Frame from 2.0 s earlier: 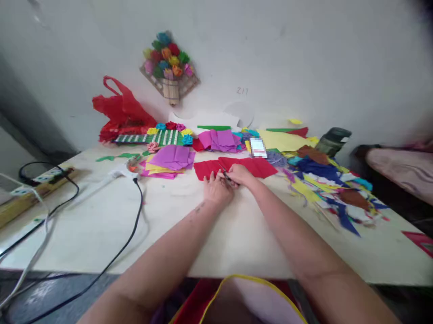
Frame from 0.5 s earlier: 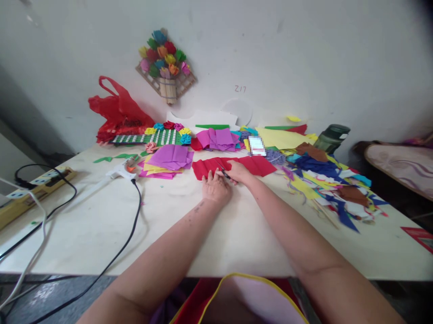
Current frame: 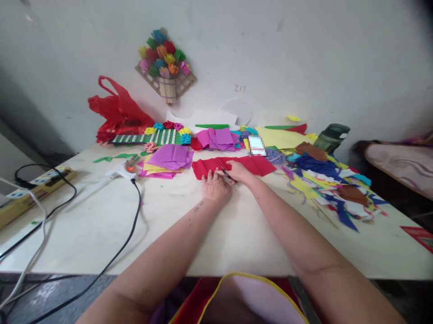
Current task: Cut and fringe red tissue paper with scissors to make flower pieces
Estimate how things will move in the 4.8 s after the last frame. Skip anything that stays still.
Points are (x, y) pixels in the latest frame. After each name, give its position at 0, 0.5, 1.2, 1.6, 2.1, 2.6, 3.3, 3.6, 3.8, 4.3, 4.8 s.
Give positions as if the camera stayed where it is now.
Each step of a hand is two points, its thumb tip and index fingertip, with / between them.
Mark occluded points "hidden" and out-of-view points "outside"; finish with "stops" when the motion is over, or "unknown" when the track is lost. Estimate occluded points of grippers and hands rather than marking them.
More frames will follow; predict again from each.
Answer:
black-handled scissors: (226, 175) (223, 174) (223, 173) (223, 173) (220, 171) (220, 170) (220, 170) (219, 170) stops
right hand: (215, 171)/(225, 162) (214, 171)/(224, 163) (215, 172)/(222, 161) (213, 172)/(222, 175) (212, 169)/(223, 175) (212, 168)/(222, 175) (213, 169)/(222, 174) (211, 168)/(223, 175) (210, 168)/(222, 174) (213, 168)/(221, 166) (212, 167)/(222, 172)

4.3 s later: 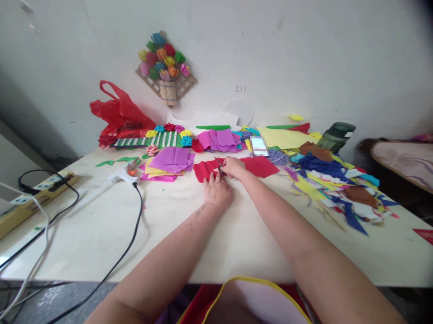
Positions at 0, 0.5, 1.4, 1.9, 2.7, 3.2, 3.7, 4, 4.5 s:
black-handled scissors: (221, 169) (221, 168) (220, 166) (226, 165) (248, 176) (256, 179) (268, 185) stops
red tissue paper square: (206, 169) (206, 169) (205, 171) (207, 172) (207, 172) (224, 168) (222, 180) (221, 180) (222, 187)
left hand: (229, 185)/(224, 175) (229, 185)/(225, 175) (229, 186)/(226, 176) (229, 187)/(227, 180) (204, 176)/(199, 176) (220, 170)/(209, 169) (219, 171)/(216, 166) (216, 172)/(214, 169) (203, 160)/(212, 172)
right hand: (215, 170)/(223, 168) (214, 169)/(225, 174) (213, 169)/(223, 171) (212, 163)/(222, 168) (247, 180)/(249, 177) (242, 156)/(230, 172) (225, 178)/(231, 177) (239, 160)/(235, 175) (228, 180)/(234, 180)

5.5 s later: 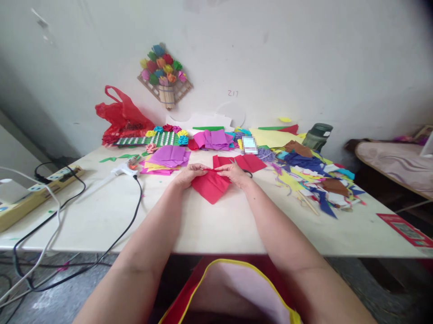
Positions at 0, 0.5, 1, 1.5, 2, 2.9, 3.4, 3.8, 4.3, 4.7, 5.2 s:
left hand: (208, 173)/(209, 170) (205, 171)/(208, 169) (210, 175)/(211, 166) (212, 180)/(212, 175) (216, 180)/(211, 180) (218, 174)/(208, 179) (210, 163)/(207, 170) (212, 164)/(206, 173) (211, 165)/(206, 171) (209, 165)/(205, 170) (207, 165)/(205, 169)
right hand: (217, 174)/(215, 171) (221, 172)/(216, 170) (219, 165)/(219, 169) (216, 174)/(221, 175) (214, 175)/(222, 179) (216, 169)/(219, 172) unknown

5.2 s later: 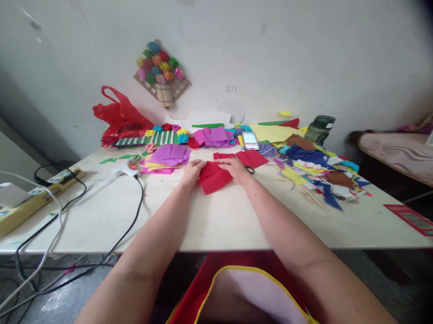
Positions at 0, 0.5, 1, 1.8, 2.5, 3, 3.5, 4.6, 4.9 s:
right hand: (217, 165)/(213, 161) (220, 168)/(213, 166) (220, 170)/(212, 169) (216, 166)/(222, 171) (216, 168)/(219, 171) stops

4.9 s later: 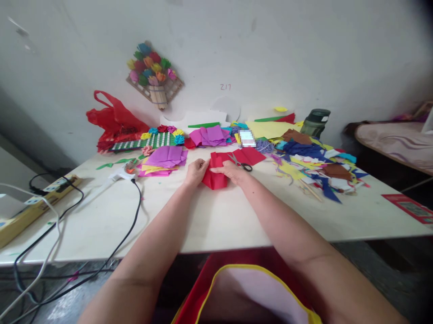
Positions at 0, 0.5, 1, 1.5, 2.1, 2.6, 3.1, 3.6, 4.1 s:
right hand: (210, 171)/(213, 169) (214, 163)/(221, 165) (214, 163)/(219, 166) (215, 162)/(214, 161) (215, 162)/(211, 156) (216, 164)/(208, 162) (217, 165)/(209, 163) (219, 159)/(211, 158) (212, 164)/(217, 170)

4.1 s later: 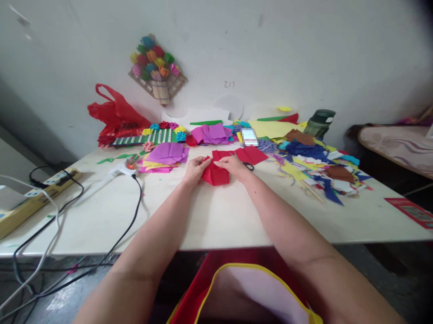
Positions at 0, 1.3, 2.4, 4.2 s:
red tissue paper square: (215, 174) (216, 171) (214, 168) (226, 155)
left hand: (213, 159)/(210, 164) (214, 158)/(208, 165) (203, 154)/(201, 163) (210, 151)/(214, 158)
right hand: (214, 162)/(218, 168) (216, 162)/(221, 167) (217, 164)/(216, 155) (236, 143)/(233, 150)

